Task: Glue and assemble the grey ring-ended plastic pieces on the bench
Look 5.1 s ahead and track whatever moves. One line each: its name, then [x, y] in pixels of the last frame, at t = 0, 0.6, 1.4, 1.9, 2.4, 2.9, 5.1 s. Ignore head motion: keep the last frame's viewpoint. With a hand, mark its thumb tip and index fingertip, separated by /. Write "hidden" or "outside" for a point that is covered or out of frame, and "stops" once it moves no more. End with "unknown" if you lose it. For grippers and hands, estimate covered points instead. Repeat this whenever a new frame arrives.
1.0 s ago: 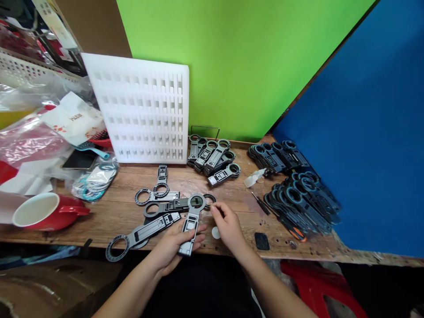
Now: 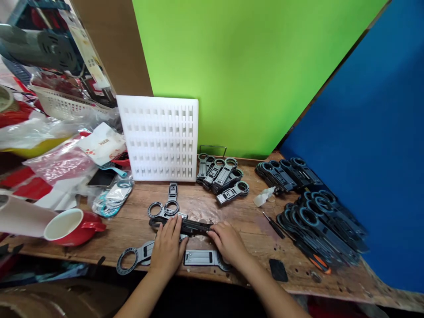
grey ring-ended plastic piece: [197, 227] [216, 217] [193, 234] [206, 237] [202, 224] [197, 220] [227, 239]
screwdriver with black and orange handle: [310, 255] [310, 255] [310, 255] [310, 255] [308, 252] [235, 276] [276, 240]
left hand: [185, 235]/[182, 216] [165, 220]/[166, 205] [193, 226]/[199, 227] [208, 251]/[203, 229] [193, 222]/[199, 219] [197, 220]/[194, 214] [203, 230]/[205, 233]
right hand: [210, 231]/[210, 233] [230, 223]/[230, 231] [208, 251]/[205, 250] [235, 242]/[231, 238] [311, 256]/[311, 252] [239, 289]/[234, 274] [214, 256]/[214, 246]

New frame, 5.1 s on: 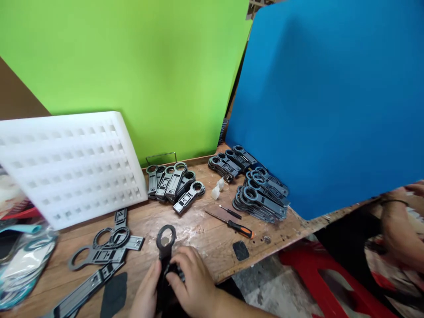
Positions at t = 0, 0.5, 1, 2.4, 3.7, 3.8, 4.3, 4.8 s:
grey ring-ended plastic piece: [164, 262] [170, 256] [170, 256] [154, 267] stops
grey ring-ended plastic piece: [99, 278] [99, 278] [99, 278] [122, 296] [100, 284] [114, 277] [138, 260] [154, 243]
left hand: [156, 256]/[163, 255] [171, 272]/[171, 252] [169, 265]/[173, 248] outside/[108, 293] [113, 265]/[129, 260] [122, 265]/[136, 259] [149, 267]/[152, 246] [158, 251]/[164, 240]
right hand: [169, 280]/[168, 269] [183, 259]/[182, 253] [193, 259]/[192, 255] [145, 275]/[144, 267] [141, 311]/[140, 310] [144, 300]/[143, 304] [189, 236]/[186, 235] [192, 237]/[189, 236]

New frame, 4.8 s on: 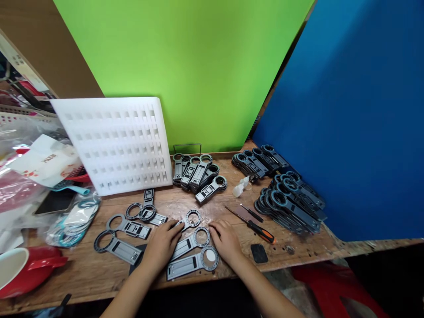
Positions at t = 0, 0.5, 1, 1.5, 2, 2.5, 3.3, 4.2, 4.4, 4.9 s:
grey ring-ended plastic piece: [184, 225] [175, 231] stops
grey ring-ended plastic piece: [148, 202] [148, 202] [149, 206] [146, 229] [157, 235] [151, 234] [149, 223] [149, 232] [151, 231] [138, 218]
screwdriver with black and orange handle: [253, 226] [253, 226] [253, 226] [253, 226] [253, 226] [251, 226] [196, 279] [189, 288] [190, 287] [235, 240]
left hand: [179, 233]/[184, 224] [151, 236]/[154, 228] [138, 242]/[136, 226] [136, 231]/[149, 220] [150, 236]/[157, 226] [145, 234]/[157, 223] [147, 225]/[153, 223] [149, 237]/[147, 227] [152, 234]/[150, 224] [142, 220]/[141, 214]
right hand: [211, 227]/[208, 226] [201, 228]/[198, 225] [145, 221]/[142, 219] [146, 236]/[139, 219] [158, 237]/[155, 236] [233, 225]/[231, 221] [200, 286]/[194, 282] [191, 289]/[199, 312] [191, 291]/[193, 305] [238, 246]/[233, 246]

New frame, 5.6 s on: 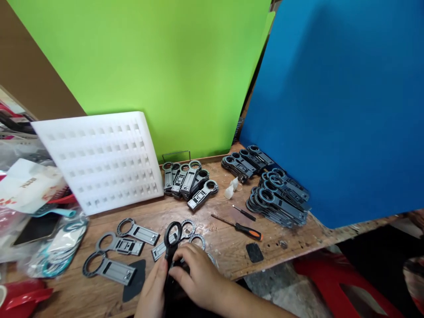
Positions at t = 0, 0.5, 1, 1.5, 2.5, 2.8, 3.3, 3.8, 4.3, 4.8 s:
grey ring-ended plastic piece: [170, 254] [154, 256] [169, 260] [147, 282] [168, 225] stops
grey ring-ended plastic piece: [138, 232] [138, 232] [138, 232] [138, 232] [213, 226] [190, 237] [156, 260] [133, 253] [133, 243] [128, 247]
screwdriver with black and orange handle: [240, 228] [240, 228] [240, 228] [240, 228] [240, 228] [240, 228] [240, 228] [240, 228] [203, 274] [189, 285]
left hand: [167, 257]/[173, 248] [153, 254]/[158, 247] [161, 259]/[169, 253] [146, 294]/[151, 268] [165, 222]/[170, 219] [168, 233]/[173, 226] [155, 249]/[162, 242] [134, 248]/[143, 238] [129, 233]/[139, 236] [131, 241]/[133, 241]
right hand: [171, 271]/[173, 264] [167, 288]/[168, 284] [168, 282]/[173, 283] [154, 265]/[156, 268] [220, 225]/[216, 222] [198, 236]/[193, 236] [166, 263]/[159, 252] [205, 242]/[200, 238] [215, 274]/[209, 267] [200, 283]/[194, 285]

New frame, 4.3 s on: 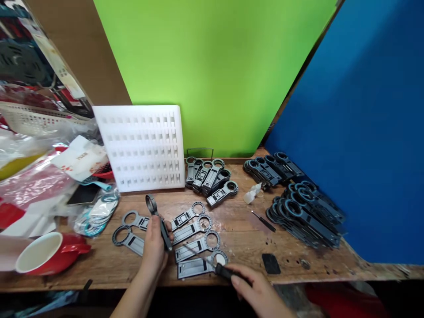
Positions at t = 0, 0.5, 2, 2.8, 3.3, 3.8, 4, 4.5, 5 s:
grey ring-ended plastic piece: [160, 223] [155, 226] [168, 214] [176, 234] [193, 248] [182, 202] [182, 203] [181, 202] [178, 205]
screwdriver with black and orange handle: [221, 269] [209, 275] [248, 241] [255, 241] stops
left hand: [158, 214]/[164, 219] [159, 222]/[159, 223] [174, 216]/[171, 212] [173, 221]/[181, 227] [200, 254]/[198, 232] [186, 203]/[186, 192] [186, 204]/[185, 192] [182, 204]/[183, 195] [143, 253]/[145, 240]
right hand: [233, 272]/[225, 264] [218, 276]/[210, 277] [254, 250]/[248, 238] [197, 277]/[198, 272] [211, 236]/[210, 241] [228, 239]/[224, 241] [227, 238]/[223, 241] [226, 238]/[223, 237] [144, 234]/[144, 228]

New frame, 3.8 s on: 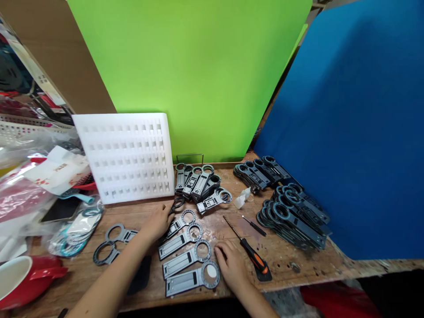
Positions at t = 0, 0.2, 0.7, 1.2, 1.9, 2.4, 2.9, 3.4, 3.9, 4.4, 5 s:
grey ring-ended plastic piece: [124, 235] [124, 235] [124, 235] [121, 237] [130, 260] [139, 256] [130, 253] [164, 245] [149, 215] stops
grey ring-ended plastic piece: [113, 256] [113, 256] [113, 256] [113, 256] [113, 256] [113, 256] [113, 256] [113, 256] [113, 256] [120, 265] [115, 279]
left hand: [175, 212]/[175, 201] [176, 213]/[175, 201] [171, 214]/[172, 204] [127, 271]/[131, 256] [127, 252]/[140, 240] [134, 249]/[148, 237] [126, 238]/[143, 240] [171, 255]/[171, 244] [146, 222]/[143, 213] [133, 227]/[132, 221] [124, 279]/[103, 262]
right hand: [219, 248]/[215, 251] [218, 247]/[214, 250] [217, 247]/[214, 246] [129, 250]/[129, 243] [127, 275]/[122, 250] [144, 262]/[137, 243] [148, 291]/[143, 287] [206, 249]/[201, 241] [240, 252]/[240, 246] [242, 250]/[241, 243] [164, 281]/[154, 271]

